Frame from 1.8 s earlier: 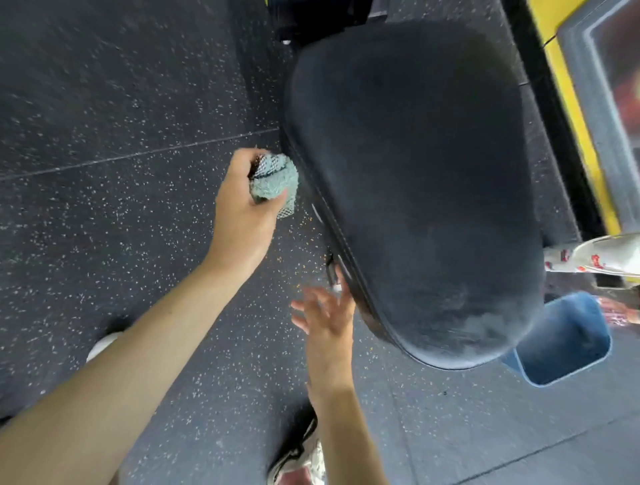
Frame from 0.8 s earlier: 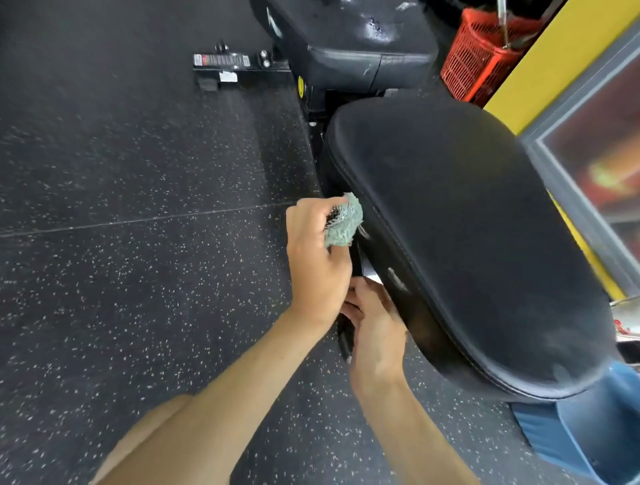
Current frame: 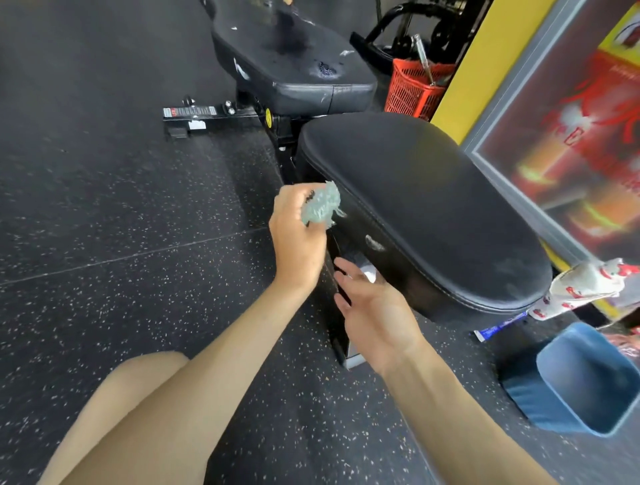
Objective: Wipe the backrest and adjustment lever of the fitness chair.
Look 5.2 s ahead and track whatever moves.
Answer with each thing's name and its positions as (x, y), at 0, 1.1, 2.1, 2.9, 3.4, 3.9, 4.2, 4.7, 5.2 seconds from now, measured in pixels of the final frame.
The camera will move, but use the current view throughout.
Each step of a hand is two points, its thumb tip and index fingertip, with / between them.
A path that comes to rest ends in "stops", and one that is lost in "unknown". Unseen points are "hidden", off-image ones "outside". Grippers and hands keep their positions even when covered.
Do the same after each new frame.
green mesh scouring cloth: (321, 205) (338, 223) (372, 258) (350, 240) (386, 271) (403, 292) (421, 312) (414, 309) (406, 306)
left hand: (316, 212)/(323, 191) (331, 235)/(339, 218) (347, 278)/(372, 245) (340, 256)/(350, 233) (356, 277)/(380, 253) (371, 288)/(403, 269) (404, 288)/(433, 291) (470, 327)/(460, 344) (410, 291)/(426, 282)
right hand: (338, 282)/(336, 262) (344, 288)/(343, 268) (362, 300)/(355, 281) (375, 310)/(372, 292) (382, 316)/(377, 295) (428, 339)/(430, 316) (460, 342)/(556, 295) (494, 344)/(574, 301) (485, 359)/(549, 289)

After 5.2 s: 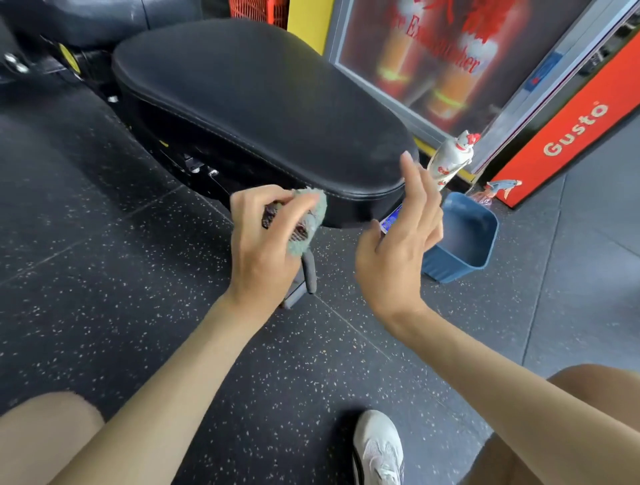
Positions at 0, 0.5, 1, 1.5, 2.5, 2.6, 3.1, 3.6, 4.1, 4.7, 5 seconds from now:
green mesh scouring cloth: (302, 219) (284, 208) (226, 177) (226, 176) (170, 141) (146, 127) (158, 130) (119, 107) (159, 156) (178, 217) (189, 234)
left hand: (301, 204)/(311, 189) (270, 216)/(274, 183) (221, 190)/(219, 169) (215, 194)/(216, 168) (171, 162)/(165, 137) (152, 152)/(147, 131) (164, 150)/(160, 133) (124, 131)/(111, 104) (159, 147)/(157, 136) (197, 214)/(190, 196) (211, 233)/(186, 200)
right hand: (383, 239)/(412, 156) (327, 234)/(317, 157) (318, 216)/(296, 144) (314, 206)/(296, 142) (296, 193)/(269, 128) (287, 187)/(262, 124) (273, 189)/(253, 125) (266, 198)/(252, 127) (219, 200)/(207, 159) (199, 225)/(198, 186) (185, 226)/(194, 204)

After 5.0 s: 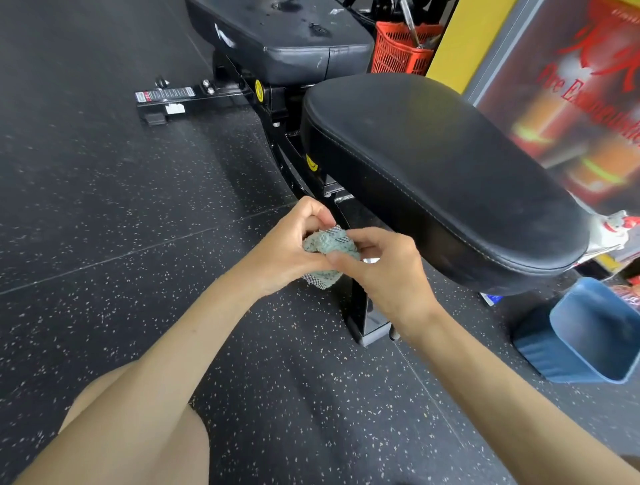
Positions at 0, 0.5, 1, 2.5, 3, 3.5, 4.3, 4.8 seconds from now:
green mesh scouring cloth: (328, 256) (338, 239) (307, 164) (462, 277) (440, 279) (548, 256) (582, 237) (558, 256)
left hand: (347, 261)/(335, 225) (338, 224)/(353, 228) (311, 153)/(297, 145) (426, 283)/(470, 254) (423, 263)/(451, 258) (504, 226)/(568, 228) (554, 207)/(601, 232) (537, 236)/(587, 271)
right hand: (330, 248)/(338, 230) (360, 240)/(355, 225) (378, 253)/(369, 215) (485, 270)/(592, 228) (453, 278)/(582, 253) (555, 287)/(559, 268) (551, 281)/(544, 270) (565, 272)/(548, 266)

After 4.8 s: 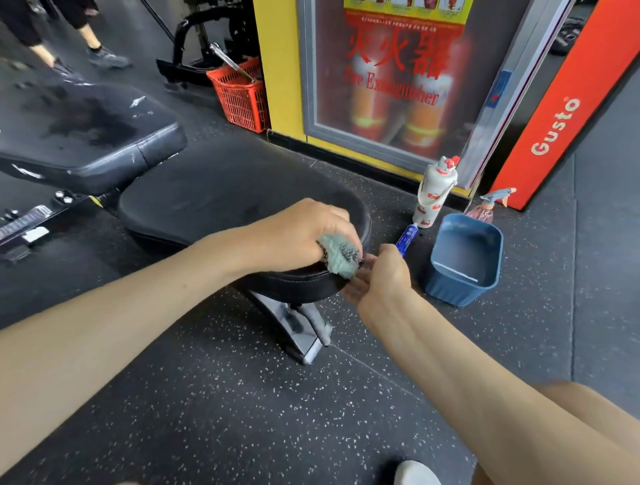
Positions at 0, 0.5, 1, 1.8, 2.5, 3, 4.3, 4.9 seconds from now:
green mesh scouring cloth: (340, 255) (353, 201) (338, 170) (242, 192) (176, 205) (273, 258) (172, 255) (111, 239)
left hand: (321, 247)/(361, 257) (326, 199)/(347, 192) (312, 172)/(327, 173) (226, 203)/(226, 186) (159, 223)/(164, 210) (247, 284)/(250, 244) (189, 279)/(162, 257) (124, 245)/(114, 242)
right hand: (374, 250)/(357, 254) (352, 236)/(350, 247) (353, 236)/(352, 247) (356, 227)/(358, 238) (349, 230)/(349, 233) (351, 224)/(353, 233) (343, 228)/(343, 227) (349, 227)/(345, 229)

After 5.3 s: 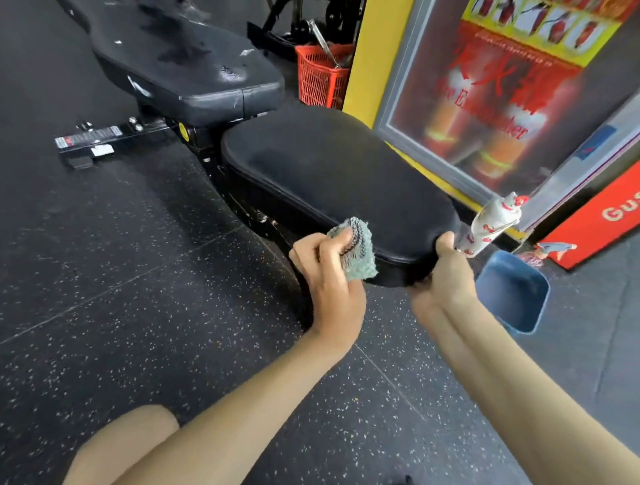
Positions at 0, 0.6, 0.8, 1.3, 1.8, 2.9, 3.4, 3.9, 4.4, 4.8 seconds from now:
green mesh scouring cloth: (355, 249) (439, 219) (440, 186) (364, 144) outside outside (228, 9) (248, 102) (226, 119) (235, 144)
left hand: (335, 265)/(347, 228) (415, 216)/(439, 198) (420, 188)/(438, 163) (370, 144)/(352, 146) outside outside (217, 6)/(249, 10) (239, 100)/(254, 96) (229, 115)/(237, 107) (227, 146)/(230, 155)
right hand: (435, 232)/(424, 237) (432, 242)/(417, 246) (440, 252)/(421, 252) (478, 248)/(481, 250) (569, 41)/(565, 20) (298, 0)/outside (209, 59)/(237, 102) (264, 152)/(258, 177) (264, 158)/(258, 169) (260, 152)/(254, 167)

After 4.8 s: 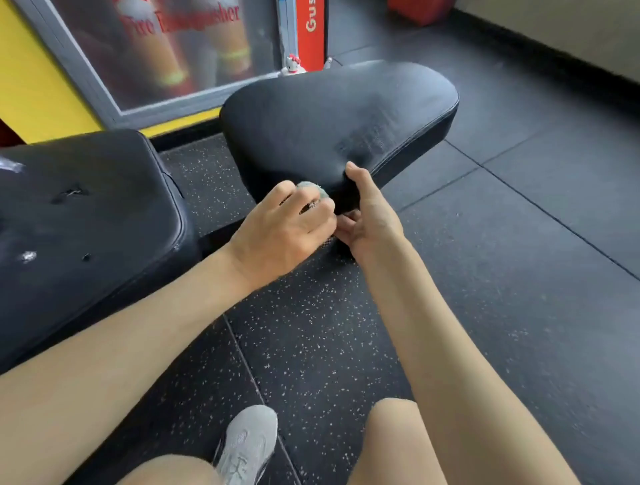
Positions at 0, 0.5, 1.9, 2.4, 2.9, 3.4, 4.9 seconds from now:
green mesh scouring cloth: (315, 195) (382, 223) (467, 146) (473, 148) (459, 153) (387, 231) (480, 130)
left hand: (318, 204)/(319, 210) (371, 189)/(360, 204) (458, 114)/(463, 126) (458, 119)/(465, 128) (462, 125)/(463, 132) (374, 205)/(373, 211) (450, 164)/(431, 128)
right hand: (338, 170)/(338, 191) (417, 192)/(370, 197) (384, 172)/(375, 183) (369, 191)/(372, 186) (371, 166)/(375, 172) (421, 197)/(391, 199) (474, 150)/(475, 125)

